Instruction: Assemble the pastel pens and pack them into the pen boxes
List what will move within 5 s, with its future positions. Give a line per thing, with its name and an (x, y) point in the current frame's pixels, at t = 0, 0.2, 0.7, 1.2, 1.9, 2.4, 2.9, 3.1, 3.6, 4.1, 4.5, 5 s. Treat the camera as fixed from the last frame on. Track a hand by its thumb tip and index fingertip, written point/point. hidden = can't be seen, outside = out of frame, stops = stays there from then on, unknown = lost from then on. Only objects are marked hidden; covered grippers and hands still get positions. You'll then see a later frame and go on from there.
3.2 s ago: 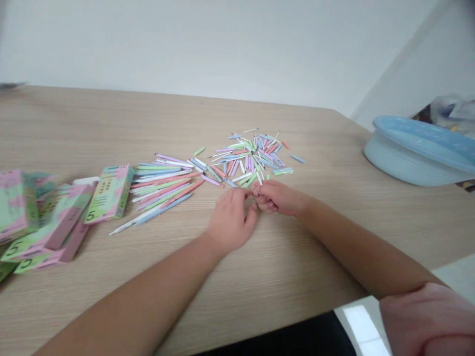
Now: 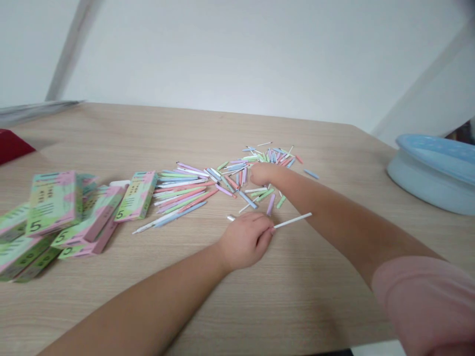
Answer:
thin white pen refill: (290, 221) (289, 219) (280, 203) (266, 200) (277, 204) (277, 215) (280, 215) (275, 223) stops
white pen rear barrel: (232, 219) (231, 219) (234, 219) (237, 220) (247, 226) (259, 215) (260, 216) (263, 224) hidden hidden hidden hidden
white tapered pen front barrel: hidden hidden (304, 201) (289, 229) (312, 212) (313, 218) (316, 219) (297, 232) (299, 232) (298, 229) (302, 219) (301, 224)
left hand: (273, 231)/(273, 236) (272, 229)/(272, 235) (268, 217)/(268, 219) (279, 220)/(279, 228) (259, 232)/(263, 223) (258, 219)/(258, 216) (259, 221)/(259, 218) (263, 228)/(260, 222) (265, 224)/(263, 226) (270, 230)/(266, 227) (266, 226)/(265, 226) (266, 226)/(265, 225)
right hand: (250, 180)/(251, 181) (261, 172)/(262, 177) (295, 202)/(287, 203) (276, 232)/(269, 218) (298, 210)/(293, 211) (302, 219)/(296, 219) (305, 220)/(299, 220) (292, 229)/(285, 227) (293, 230)/(285, 231) (288, 231)/(281, 230) (304, 222)/(301, 224) (296, 230)/(296, 229)

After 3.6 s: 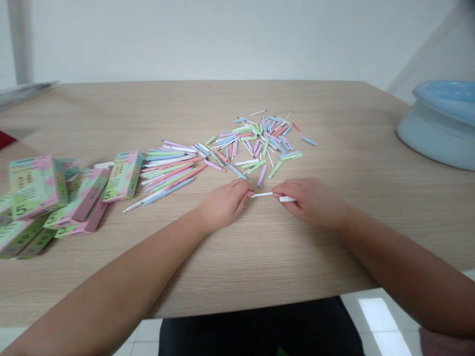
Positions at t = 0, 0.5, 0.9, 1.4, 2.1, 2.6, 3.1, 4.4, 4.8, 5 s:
white tapered pen front barrel: (288, 200) (287, 197) (290, 186) (289, 191) (276, 197) (276, 194) (277, 193) (282, 190) (290, 187) (292, 185)
left hand: (251, 195)/(251, 196) (256, 200)/(255, 198) (253, 196)/(253, 197) (253, 196)/(253, 195) (257, 202)/(256, 200) (251, 205)/(253, 195) (253, 198)/(257, 198) stops
right hand: (282, 199)/(274, 200) (277, 200)/(270, 200) (291, 189)/(288, 192) (284, 198)/(283, 197) (274, 202)/(266, 200) (272, 198)/(265, 194) (272, 198)/(265, 193) (275, 195)/(273, 193) (282, 193)/(281, 188) (285, 189)/(281, 184)

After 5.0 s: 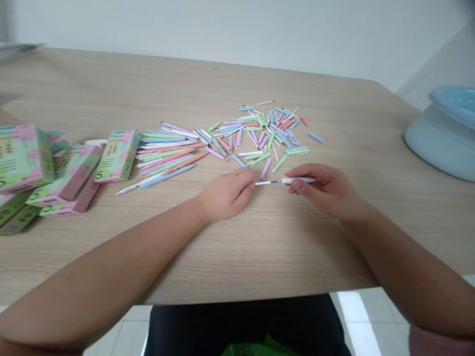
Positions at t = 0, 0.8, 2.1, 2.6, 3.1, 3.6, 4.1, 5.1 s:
thin white pen refill: (262, 183) (262, 185) (257, 174) (251, 164) (252, 165) (239, 151) (240, 152) (251, 165)
white tapered pen front barrel: (298, 180) (298, 181) (270, 183) (267, 202) (247, 226) (236, 209) (244, 212) (263, 212)
tiny metal pen spring: hidden (279, 184) (279, 184) (279, 184) (279, 184) (227, 213) hidden hidden
left hand: (254, 187)/(255, 191) (254, 189)/(255, 193) (251, 179)/(251, 184) (244, 170)/(244, 178) (246, 171)/(248, 178) (234, 161)/(238, 167) (235, 161)/(238, 167) (244, 170)/(246, 177)
right hand: (292, 184)/(287, 178) (290, 186)/(288, 184) (263, 184)/(260, 184) (256, 206)/(253, 204) (239, 236)/(241, 228) (226, 223)/(234, 210) (237, 213)/(242, 213) (261, 215)/(263, 218)

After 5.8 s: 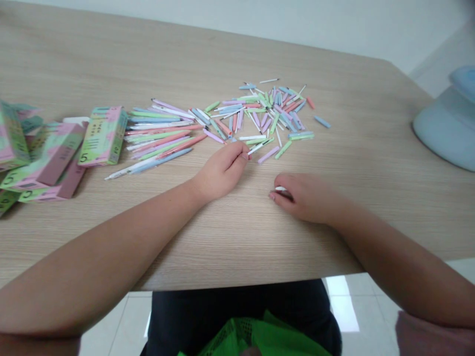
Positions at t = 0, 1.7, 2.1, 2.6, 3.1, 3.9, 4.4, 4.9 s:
thin white pen refill: (255, 149) (254, 156) (255, 158) (255, 162) stops
white tapered pen front barrel: (281, 189) (331, 235) (294, 149) (291, 155) (291, 157) (293, 158) stops
left hand: (246, 157)/(246, 165) (247, 159)/(246, 169) (248, 163)/(247, 170) stops
right hand: (274, 194)/(282, 195) (304, 239)/(295, 228) (285, 152)/(279, 155) (278, 157)/(272, 157) (277, 159)/(271, 158) (277, 159)/(274, 160) stops

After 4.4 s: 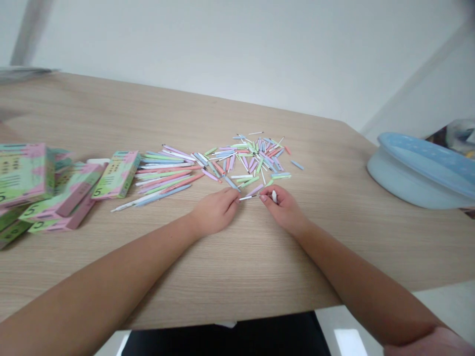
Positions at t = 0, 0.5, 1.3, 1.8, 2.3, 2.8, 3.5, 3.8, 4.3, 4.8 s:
thin white pen refill: (245, 199) (245, 198) (246, 200) (247, 203) (249, 205) stops
white tapered pen front barrel: (275, 196) (275, 196) (273, 199) (268, 208) (269, 212) (272, 198) (263, 207) (265, 205) (266, 204) (266, 208)
tiny metal pen spring: (257, 196) (259, 195) (256, 199) (255, 201) (253, 204) stops
left hand: (238, 202)/(238, 206) (238, 202)/(239, 205) (239, 203)/(239, 207) (246, 209)/(244, 212) (249, 212)/(238, 219) stops
right hand: (262, 197)/(260, 197) (263, 197)/(262, 197) (260, 200)/(257, 200) (253, 208)/(250, 207) (251, 214)/(245, 211) (271, 204)/(260, 202) (262, 212)/(251, 203) (265, 210)/(257, 205) (267, 209)/(263, 203) (264, 213)/(259, 208)

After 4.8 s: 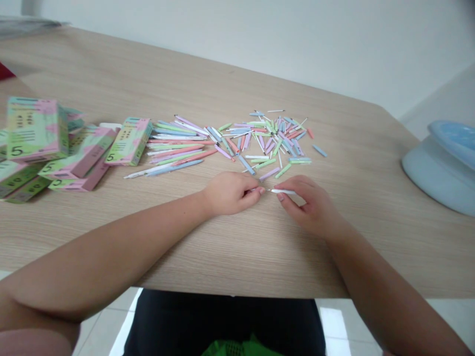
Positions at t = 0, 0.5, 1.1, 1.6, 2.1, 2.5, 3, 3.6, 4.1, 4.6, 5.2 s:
white tapered pen front barrel: (284, 192) (283, 191) (282, 192) (283, 192) (283, 192) (282, 191) (281, 192) (293, 182) (290, 184) (287, 189) (268, 192)
left hand: (263, 192)/(251, 198) (263, 193)/(251, 199) (263, 192)/(250, 198) (263, 193)/(251, 198) (263, 193)/(251, 198) (263, 193)/(251, 198) (263, 194)/(251, 199) (263, 192)/(251, 197) (264, 191)/(247, 201) (264, 192)/(247, 201) (254, 199)/(262, 195)
right hand: (280, 197)/(275, 192) (280, 197)/(274, 191) (280, 198)/(274, 192) (280, 197)/(275, 192) (280, 197)/(275, 192) (280, 197)/(275, 191) (279, 197)/(272, 193) (288, 188)/(281, 178) (294, 188)/(297, 182) (293, 195)/(297, 188) (278, 199)/(276, 198)

